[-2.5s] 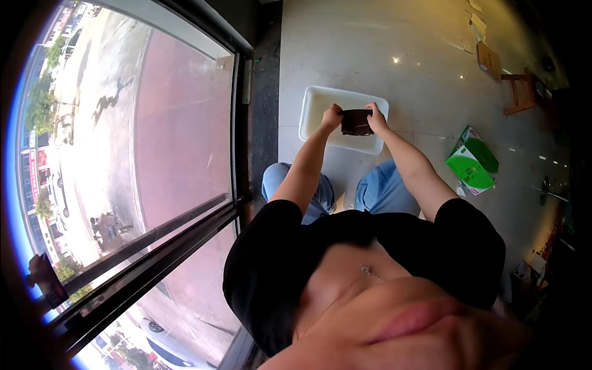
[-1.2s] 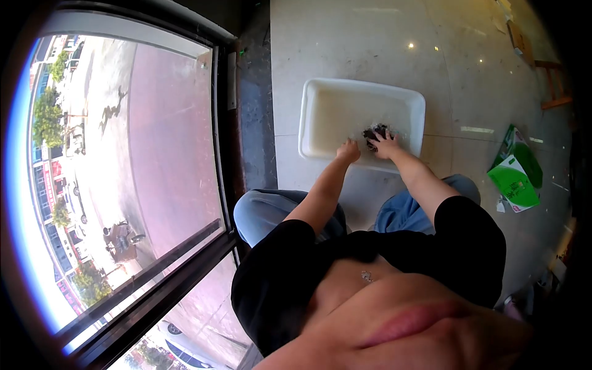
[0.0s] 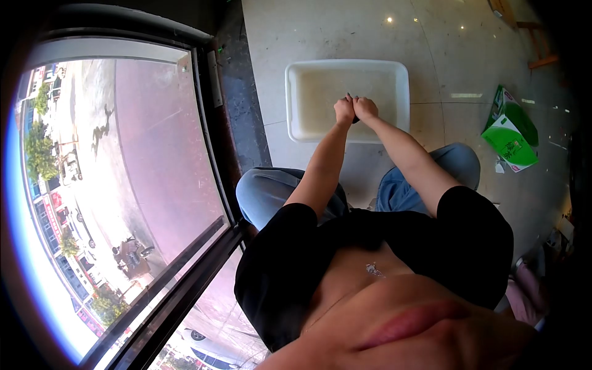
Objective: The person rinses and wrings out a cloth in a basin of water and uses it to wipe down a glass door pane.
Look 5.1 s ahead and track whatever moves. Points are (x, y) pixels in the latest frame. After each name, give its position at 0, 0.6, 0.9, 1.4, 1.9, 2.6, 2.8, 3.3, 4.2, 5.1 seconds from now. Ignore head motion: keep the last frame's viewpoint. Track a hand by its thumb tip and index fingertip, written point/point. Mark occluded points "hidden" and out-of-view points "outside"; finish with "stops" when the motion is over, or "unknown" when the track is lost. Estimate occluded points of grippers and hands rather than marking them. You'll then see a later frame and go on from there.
dark brown cloth: (355, 118) (370, 107) (380, 101) (349, 107) hidden hidden hidden (352, 80) hidden hidden
left hand: (349, 93)/(350, 102) (342, 118)/(336, 120) (346, 124)/(341, 124) (340, 93)/(353, 98) (365, 92)/(360, 95) (344, 80)/(350, 83) (344, 82)/(349, 84) (346, 70)/(346, 68) unknown
right hand: (355, 97)/(358, 106) (372, 127)/(371, 109) (373, 126)/(376, 110) (354, 93)/(353, 98) (365, 83)/(347, 90) (356, 79)/(355, 92) (349, 82)/(352, 93) (352, 82)/(352, 76) unknown

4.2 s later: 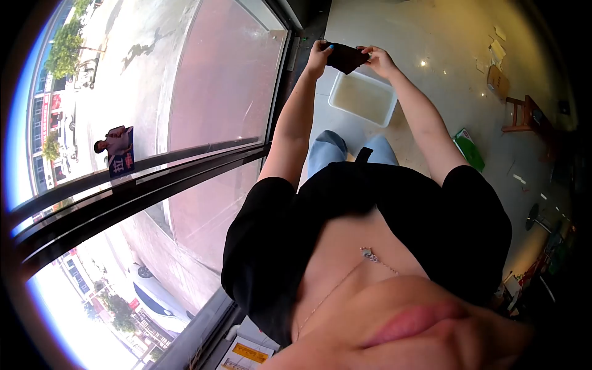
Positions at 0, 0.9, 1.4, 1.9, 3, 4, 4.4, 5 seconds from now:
dark brown cloth: (346, 57) (286, 164) (256, 259) (247, 274) (209, 249) (205, 256) (203, 255) (182, 233)
left hand: (332, 46)/(329, 43) (261, 175)/(260, 169) (239, 266)/(256, 249) (239, 282)/(239, 276) (204, 258)/(194, 259) (198, 262)/(199, 258) (202, 260)/(197, 255) (193, 247)/(187, 251)
right hand: (370, 54)/(365, 49) (279, 164)/(281, 161) (245, 261)/(247, 263) (239, 273)/(238, 272) (196, 237)/(200, 239) (196, 253)/(196, 247) (201, 252)/(191, 247) (181, 229)/(179, 231)

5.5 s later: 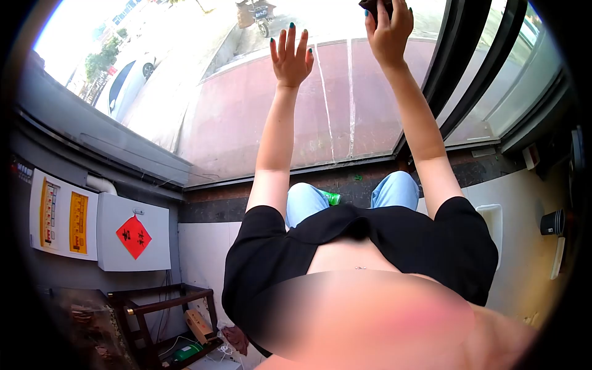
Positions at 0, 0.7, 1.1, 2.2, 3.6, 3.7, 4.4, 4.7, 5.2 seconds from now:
dark brown cloth: (372, 6) (322, 47) (313, 49) (291, 55) hidden hidden hidden hidden (325, 72)
left hand: (308, 50)/(305, 33) (289, 52)/(285, 37) (289, 52)/(286, 39) (288, 67)/(268, 57) (308, 60)/(293, 45) (309, 60)/(293, 45) (311, 61)/(296, 45) (307, 62)/(298, 47) (297, 77)/(298, 62)
right hand: (369, 12)/(382, 1) (316, 71)/(301, 55) outside (296, 70)/(284, 66) (383, 15)/outside outside (377, 41)/(370, 25) (376, 18)/outside (333, 79)/(317, 75)

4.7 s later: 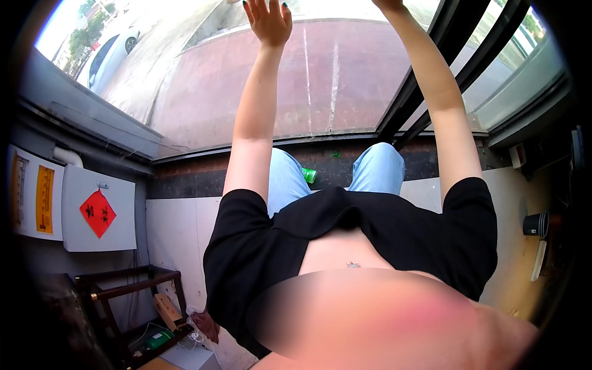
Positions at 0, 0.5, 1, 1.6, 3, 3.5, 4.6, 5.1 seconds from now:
dark brown cloth: hidden (308, 21) hidden hidden hidden (365, 35) (421, 34) (330, 34)
left hand: (288, 4)/outside (275, 24)/(277, 6) (277, 24)/(268, 7) (276, 24)/(267, 9) (306, 27)/(311, 9) (324, 27)/(332, 9) (326, 27)/(332, 10) (321, 26)/(335, 10)
right hand: outside (316, 30)/(298, 22) outside outside (370, 0)/outside (370, 42)/(357, 34) (412, 39)/(426, 30) (312, 51)/(316, 34)

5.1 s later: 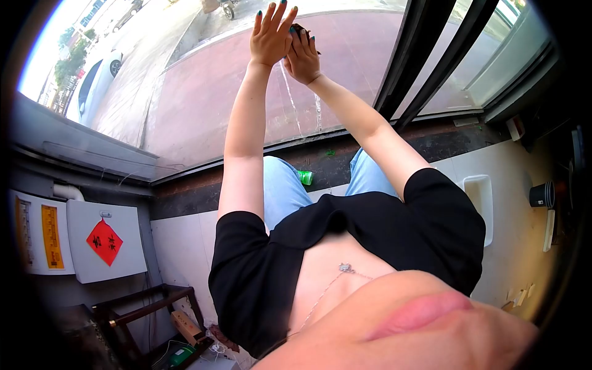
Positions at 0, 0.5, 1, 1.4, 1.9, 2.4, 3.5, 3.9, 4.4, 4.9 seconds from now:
dark brown cloth: (301, 34) (372, 22) (270, 58) (274, 67) (278, 78) hidden hidden (322, 87) (317, 88) (313, 90)
left hand: (288, 28)/(299, 9) (253, 56)/(247, 38) (251, 55)/(243, 38) (250, 58)/(244, 38) (251, 57)/(243, 40) (265, 54)/(249, 37) (278, 54)/(267, 34) (278, 52)/(268, 33) (286, 51)/(275, 35) (294, 50)/(288, 33)
right hand: (284, 55)/(286, 37) (362, 32)/(372, 17) (272, 71)/(260, 62) (284, 13)/outside (286, 84)/(272, 81) (303, 22)/(286, 6) (329, 23)/(321, 14) (322, 97)/(319, 97) (325, 17)/(319, 7) (323, 93)/(307, 91)

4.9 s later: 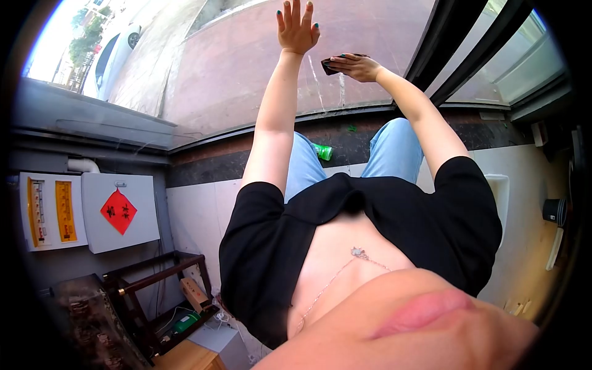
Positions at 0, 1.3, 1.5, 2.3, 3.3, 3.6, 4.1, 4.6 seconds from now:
dark brown cloth: (337, 64) (415, 36) (405, 35) (405, 42) (378, 48) (315, 34) (312, 69) (317, 36)
left hand: (317, 22)/(310, 4) (340, 29)/(340, 13) (340, 30)/(340, 13) (335, 38)/(341, 23) (368, 35)/(378, 23) (296, 56)/(296, 39) (293, 58)/(289, 40) (296, 59)/(291, 42)
right hand: (347, 68)/(330, 65) (406, 41)/(418, 32) (388, 42)/(408, 33) (399, 53)/(411, 40) (370, 61)/(369, 44) (327, 37)/(313, 23) (323, 73)/(307, 69) (323, 43)/(313, 29)

